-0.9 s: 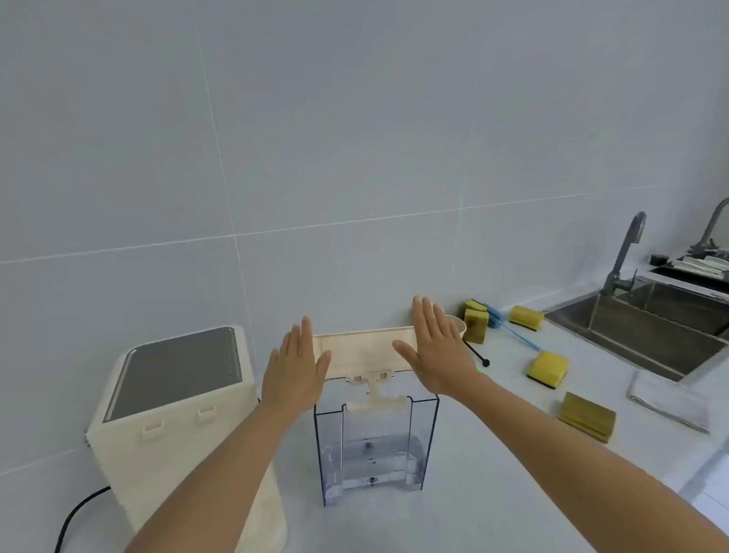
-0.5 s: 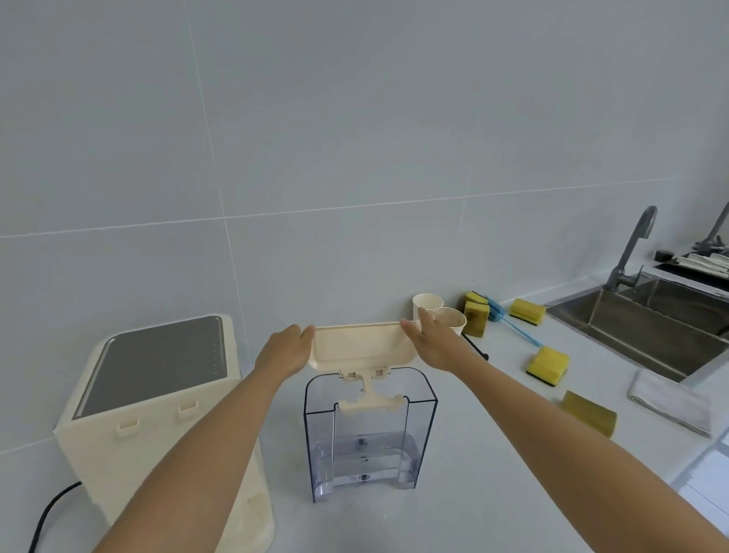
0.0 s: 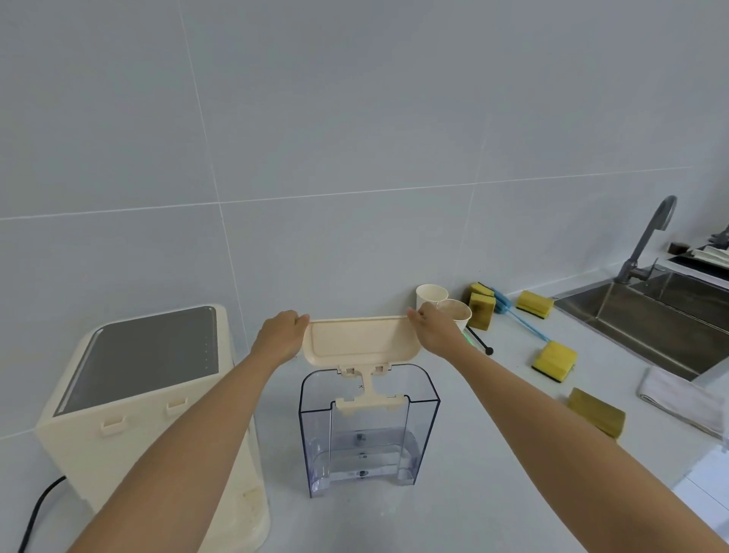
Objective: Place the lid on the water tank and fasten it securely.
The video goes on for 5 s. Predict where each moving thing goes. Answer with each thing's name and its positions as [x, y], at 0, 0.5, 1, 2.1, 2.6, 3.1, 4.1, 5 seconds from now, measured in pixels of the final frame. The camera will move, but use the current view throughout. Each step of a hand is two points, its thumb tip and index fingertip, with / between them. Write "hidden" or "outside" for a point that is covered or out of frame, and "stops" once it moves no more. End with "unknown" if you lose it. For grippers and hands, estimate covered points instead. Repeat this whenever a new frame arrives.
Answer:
clear plastic water tank: [366, 437] [366, 437] [366, 437] [368, 440] [370, 438] [370, 455] [368, 485] [365, 460]
cream tank lid: [361, 341] [364, 349] [367, 378] [365, 386] [363, 383] [371, 392] [376, 373] [361, 392]
left hand: [302, 313]/[295, 336] [303, 328]/[298, 349] [302, 376]/[299, 388] [336, 411]/[301, 412] [355, 389]/[290, 401] [382, 379]/[340, 364] [411, 426]/[383, 374] [361, 426]/[355, 381]
right hand: [410, 307]/[415, 326] [423, 325]/[423, 337] [427, 370]/[431, 372] [396, 360]/[410, 342] [394, 377]/[410, 388] [389, 408]/[418, 412] [366, 352]/[369, 335] [361, 362]/[360, 360]

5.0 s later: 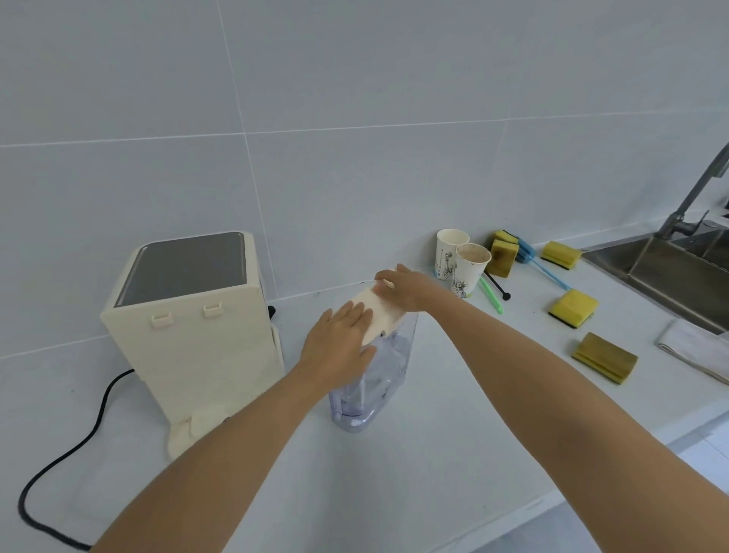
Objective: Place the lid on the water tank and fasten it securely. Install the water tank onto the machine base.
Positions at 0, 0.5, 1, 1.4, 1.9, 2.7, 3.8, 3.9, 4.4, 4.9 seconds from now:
clear plastic water tank: [376, 374] [372, 363] [374, 364] [374, 363] [352, 360] [205, 375] [200, 378] [202, 381] [204, 386] [204, 387]
cream tank lid: [374, 311] [370, 310] [376, 308] [376, 308] [348, 296] [188, 297] [190, 308] [193, 311] stops
left hand: [372, 338]/[368, 301] [341, 328]/[339, 291] [351, 359]/[319, 309] [352, 358]/[325, 316] [325, 355]/[302, 313] [157, 381]/[140, 337] [156, 381]/[144, 335] [157, 384]/[144, 338] [162, 387]/[146, 346] [160, 385]/[138, 347]
right hand: [375, 286]/[375, 287] [395, 303]/[402, 290] [406, 364]/[431, 297] [402, 367]/[415, 321] [382, 360]/[390, 311] [244, 363]/[248, 319] [235, 372]/[247, 325] [236, 373]/[249, 327] [237, 379]/[253, 326] [236, 381]/[255, 323]

